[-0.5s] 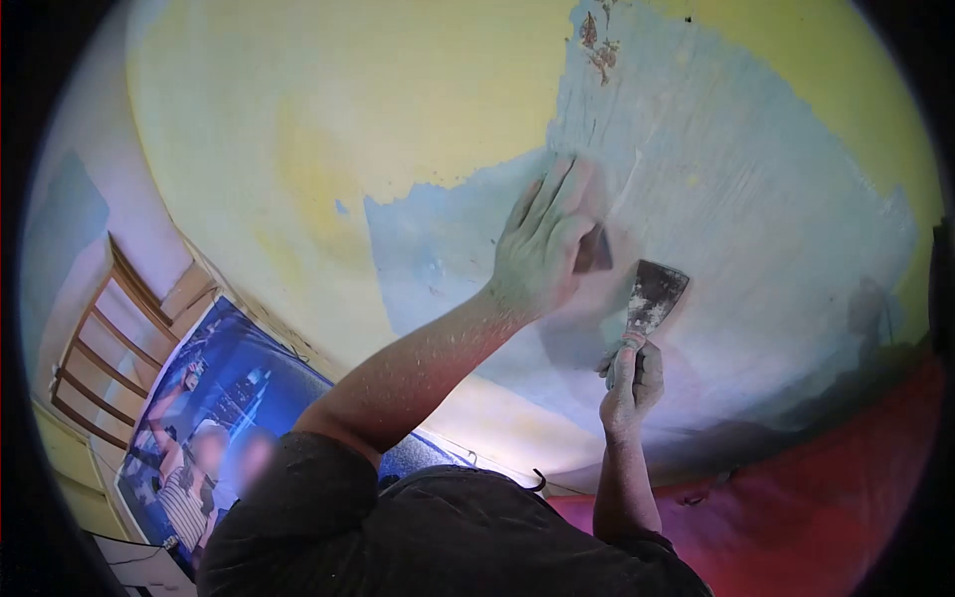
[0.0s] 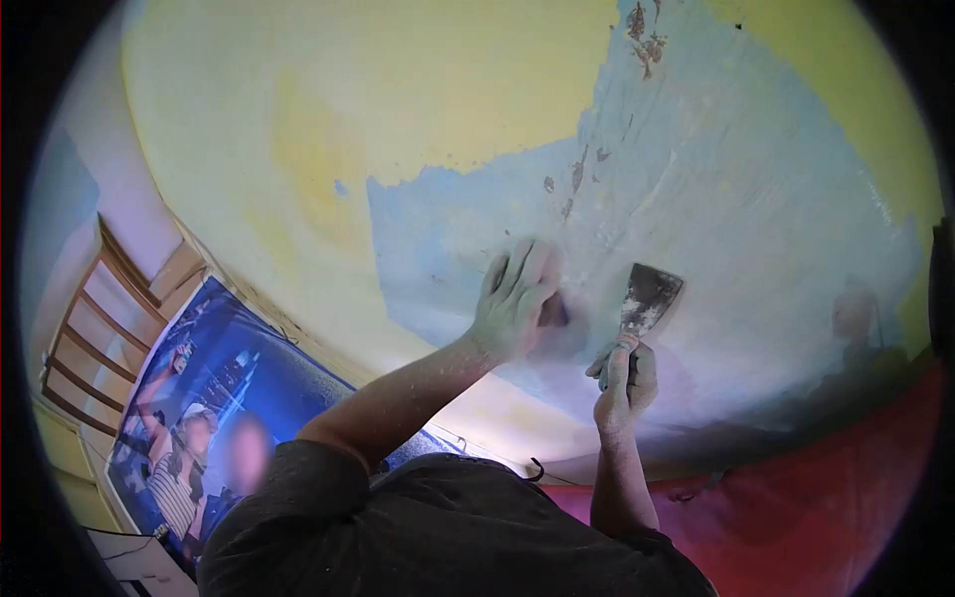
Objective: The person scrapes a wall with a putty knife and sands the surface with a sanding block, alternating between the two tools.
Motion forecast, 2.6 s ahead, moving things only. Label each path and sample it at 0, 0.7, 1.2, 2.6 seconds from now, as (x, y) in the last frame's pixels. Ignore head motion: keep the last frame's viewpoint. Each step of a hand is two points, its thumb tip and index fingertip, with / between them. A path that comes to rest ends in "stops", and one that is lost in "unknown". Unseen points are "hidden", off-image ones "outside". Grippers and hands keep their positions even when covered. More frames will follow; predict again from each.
metal putty knife: (639, 318) (628, 324) (584, 257) (608, 248)
dark folded sandpaper: (549, 309) (497, 333) (535, 299) (578, 267)
left hand: (547, 301)/(545, 287) (495, 332)/(496, 321) (532, 279)/(537, 251) (585, 248)/(619, 200)
right hand: (621, 349)/(616, 339) (616, 355)/(609, 345) (583, 306)/(577, 281) (628, 284)/(606, 264)

